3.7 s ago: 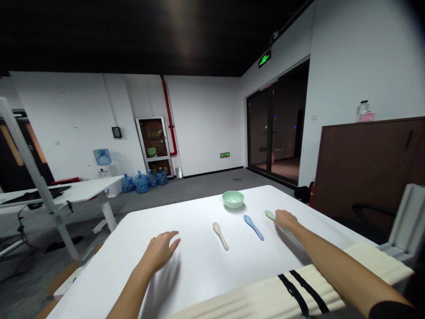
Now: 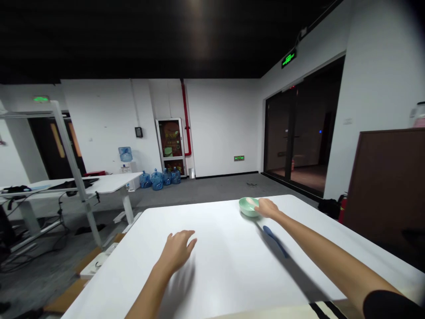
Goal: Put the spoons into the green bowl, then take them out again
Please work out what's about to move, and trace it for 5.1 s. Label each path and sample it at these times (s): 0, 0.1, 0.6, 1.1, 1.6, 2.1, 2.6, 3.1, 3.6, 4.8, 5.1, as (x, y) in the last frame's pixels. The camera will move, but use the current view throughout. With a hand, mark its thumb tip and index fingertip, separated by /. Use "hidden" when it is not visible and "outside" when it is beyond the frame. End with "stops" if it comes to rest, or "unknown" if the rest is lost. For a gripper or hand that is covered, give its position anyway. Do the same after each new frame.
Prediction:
beige plastic spoon: hidden (257, 206) (253, 208) (254, 208) (256, 211) (256, 211) (256, 211) (256, 211) (253, 207) (273, 218) (278, 228)

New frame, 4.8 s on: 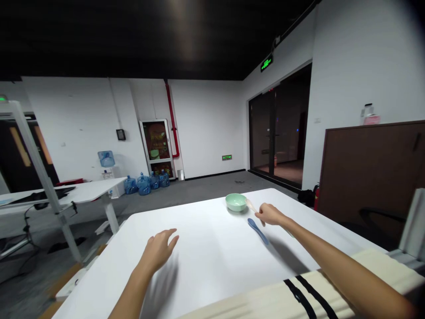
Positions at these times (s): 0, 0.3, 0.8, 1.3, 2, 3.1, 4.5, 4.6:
beige plastic spoon: (254, 210) (259, 219) (263, 224) stops
blue plastic spoon: (258, 230) (258, 230) (258, 230) (258, 230) (258, 230) hidden (241, 237) (241, 237)
right hand: (258, 215)/(264, 224) (263, 225)/(268, 229) (266, 231)/(269, 233) (266, 232)/(269, 231) (259, 224)/(264, 226) unknown

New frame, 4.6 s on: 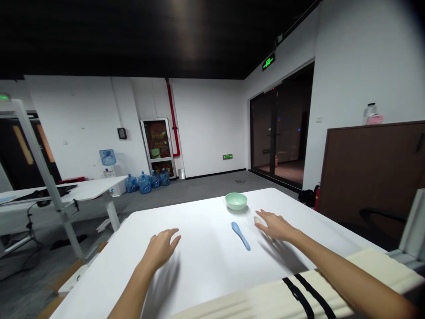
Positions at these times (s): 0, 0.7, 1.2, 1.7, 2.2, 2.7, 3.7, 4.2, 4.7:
beige plastic spoon: (264, 226) (264, 226) (263, 227) (258, 219) (240, 198) (237, 203) (240, 205) stops
right hand: (256, 223)/(256, 211) (256, 222)/(258, 216) (262, 227)/(266, 224) (260, 223)/(264, 225) (241, 200)/(244, 200) (235, 202)/(239, 199) (248, 212)/(250, 206) (250, 221)/(252, 212) (250, 218)/(252, 211)

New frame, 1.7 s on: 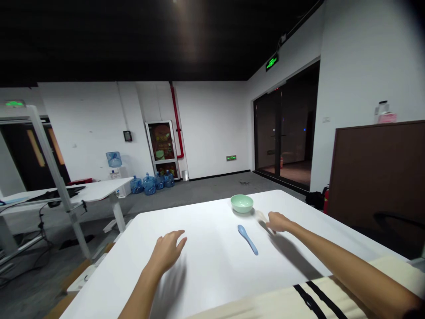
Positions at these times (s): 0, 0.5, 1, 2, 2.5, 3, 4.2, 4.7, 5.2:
beige plastic spoon: (266, 222) (246, 200) (243, 205) (247, 207) (247, 207) (247, 207) (241, 205) (256, 196) (276, 214)
right hand: (268, 226)/(271, 228) (247, 202)/(250, 202) (240, 204)/(245, 202) (255, 214)/(256, 209) (258, 224)/(259, 215) (257, 220)/(259, 214) (240, 207)/(244, 208) (258, 200)/(263, 204) (280, 218)/(283, 220)

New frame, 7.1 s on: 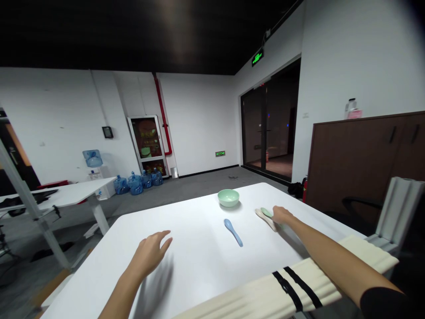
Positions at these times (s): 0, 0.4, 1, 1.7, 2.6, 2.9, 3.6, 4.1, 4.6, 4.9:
beige plastic spoon: (266, 220) (266, 220) (266, 220) (266, 220) (266, 220) (266, 220) (266, 220) (265, 218) (248, 198) (233, 193)
light green plastic spoon: (273, 217) (260, 208) (248, 222) stops
right hand: (275, 219)/(275, 215) (261, 211)/(264, 209) (251, 225)/(252, 223) (248, 223)/(252, 220) (257, 210)/(258, 201) (258, 210)/(257, 202) (260, 216)/(265, 213) (267, 224)/(269, 220) (251, 202)/(253, 204) (234, 196)/(237, 194)

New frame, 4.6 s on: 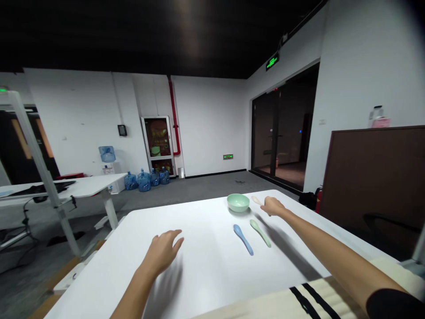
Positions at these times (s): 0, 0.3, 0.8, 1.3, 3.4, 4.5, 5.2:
beige plastic spoon: (260, 204) (245, 198) (240, 205) (243, 206) hidden (233, 235) (235, 240)
right hand: (263, 209)/(266, 211) (245, 201)/(248, 200) (238, 205)/(242, 201) (243, 196)/(249, 201) (235, 205)/(238, 202) (238, 244)/(241, 246) (237, 250)/(238, 248)

